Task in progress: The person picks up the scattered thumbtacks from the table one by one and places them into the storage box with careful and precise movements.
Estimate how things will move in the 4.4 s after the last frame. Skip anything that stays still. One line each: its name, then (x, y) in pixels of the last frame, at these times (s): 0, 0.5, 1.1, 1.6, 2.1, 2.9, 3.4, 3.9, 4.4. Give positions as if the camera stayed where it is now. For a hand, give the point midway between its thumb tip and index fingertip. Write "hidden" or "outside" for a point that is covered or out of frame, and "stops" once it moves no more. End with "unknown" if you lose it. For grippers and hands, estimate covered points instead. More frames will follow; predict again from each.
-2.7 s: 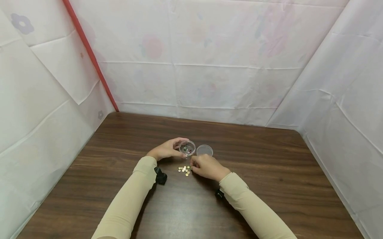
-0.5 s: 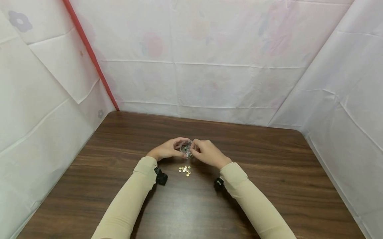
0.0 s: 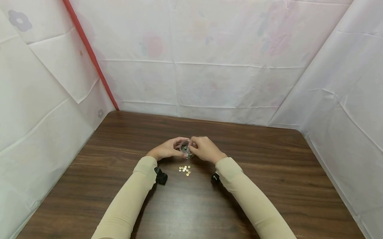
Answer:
right hand: (184, 147) (183, 147) (184, 150) (184, 157) unknown

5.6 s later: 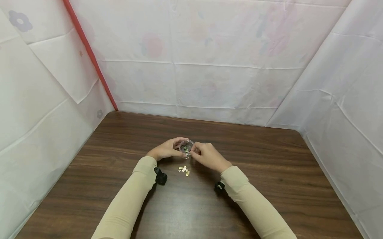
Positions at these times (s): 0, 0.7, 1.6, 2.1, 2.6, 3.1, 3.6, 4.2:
right hand: (186, 153) (184, 147) (183, 147) (185, 148) (181, 159) (180, 167) (181, 176) (181, 176)

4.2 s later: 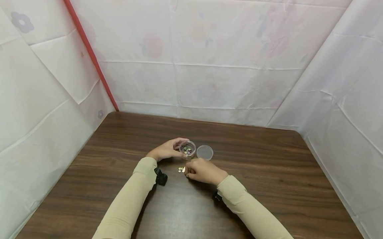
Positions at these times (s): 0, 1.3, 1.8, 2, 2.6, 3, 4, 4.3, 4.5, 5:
gold thumbtack: (186, 175) (188, 172) (189, 160) (190, 154) (188, 147) (188, 146) hidden hidden hidden hidden
right hand: (182, 177) (183, 173) (184, 161) (184, 155) (183, 148) (183, 147) (183, 146) (183, 150) (183, 153) (183, 166)

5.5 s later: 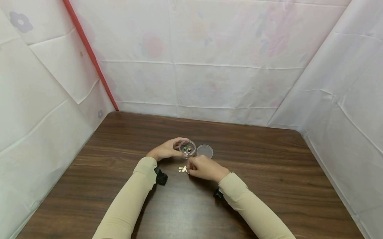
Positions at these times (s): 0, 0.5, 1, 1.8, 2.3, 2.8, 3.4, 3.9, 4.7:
gold thumbtack: (189, 172) (188, 172) (189, 172) (190, 169) (190, 158) (189, 149) (188, 146) (186, 146) hidden
right hand: (183, 171) (183, 173) (184, 172) (184, 171) (185, 159) (184, 151) (182, 147) (181, 147) (181, 156)

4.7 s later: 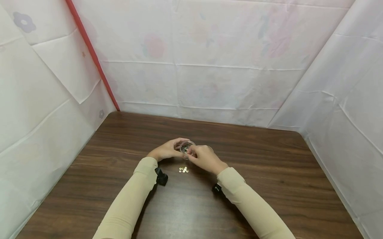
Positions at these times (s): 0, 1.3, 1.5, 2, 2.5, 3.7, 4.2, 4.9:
gold thumbtack: (187, 171) (187, 171) (188, 171) (187, 171) (186, 170) (189, 152) (187, 147) (186, 147)
right hand: (182, 156) (182, 171) (183, 171) (183, 171) (182, 170) (183, 152) (182, 148) (182, 147)

